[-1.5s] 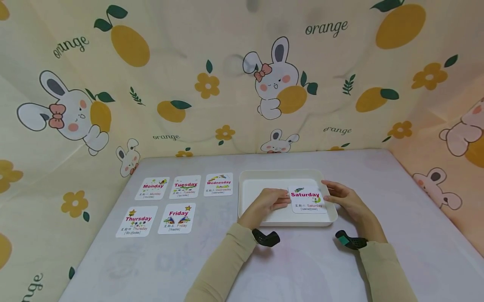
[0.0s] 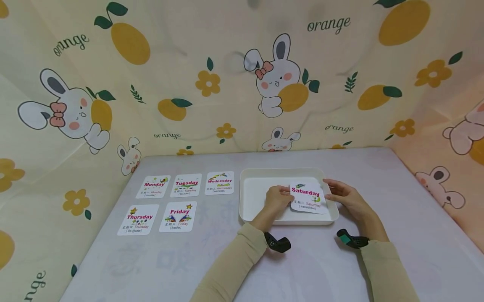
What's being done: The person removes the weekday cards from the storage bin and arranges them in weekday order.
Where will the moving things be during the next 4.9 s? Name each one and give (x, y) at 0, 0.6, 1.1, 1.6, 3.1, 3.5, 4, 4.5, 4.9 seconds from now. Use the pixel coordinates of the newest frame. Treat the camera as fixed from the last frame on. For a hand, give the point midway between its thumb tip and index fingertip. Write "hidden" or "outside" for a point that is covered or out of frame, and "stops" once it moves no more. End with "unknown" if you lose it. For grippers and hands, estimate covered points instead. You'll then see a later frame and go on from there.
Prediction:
Saturday flashcard: (306, 195) (304, 193) (303, 193) (299, 191) (246, 192) (230, 195) (220, 202) (218, 210) (217, 213)
left hand: (297, 194) (295, 195) (293, 193) (288, 190) (235, 192) (220, 194) (210, 202) (209, 209) (207, 213)

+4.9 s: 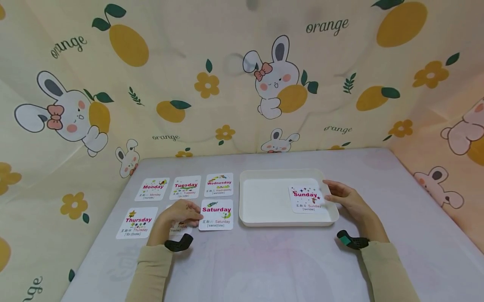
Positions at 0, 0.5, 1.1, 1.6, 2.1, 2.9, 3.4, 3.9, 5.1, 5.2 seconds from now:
left hand: (207, 215) (208, 217) (210, 204) (227, 194) (252, 190) (282, 189) (290, 188) (293, 187) (298, 191) (299, 192)

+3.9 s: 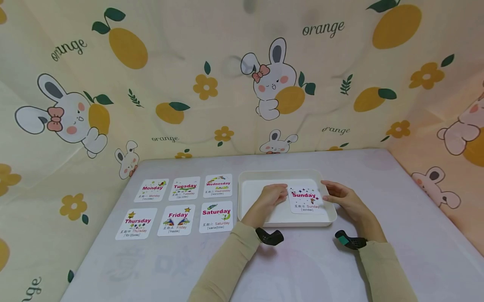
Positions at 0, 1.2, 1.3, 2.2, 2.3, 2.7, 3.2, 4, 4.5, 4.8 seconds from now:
Sunday flashcard: (305, 199) (307, 198) (307, 199) (300, 190) (298, 189) (291, 187) (284, 185) (261, 191) (240, 191) (224, 194)
left hand: (291, 187) (297, 192) (297, 193) (289, 186) (288, 185) (280, 183) (271, 181) (249, 183) (229, 185) (213, 187)

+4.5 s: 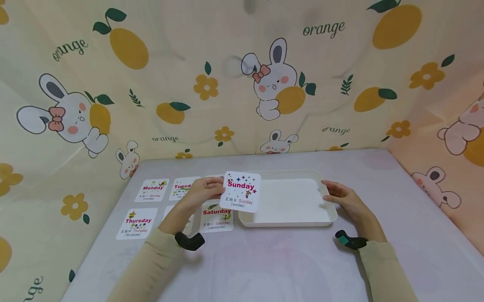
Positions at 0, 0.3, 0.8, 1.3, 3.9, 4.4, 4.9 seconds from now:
Sunday flashcard: (240, 191) (225, 194) (201, 204) (175, 217) (121, 263) hidden hidden
left hand: (229, 185) (214, 187) (191, 196) (167, 209) (112, 261) unknown

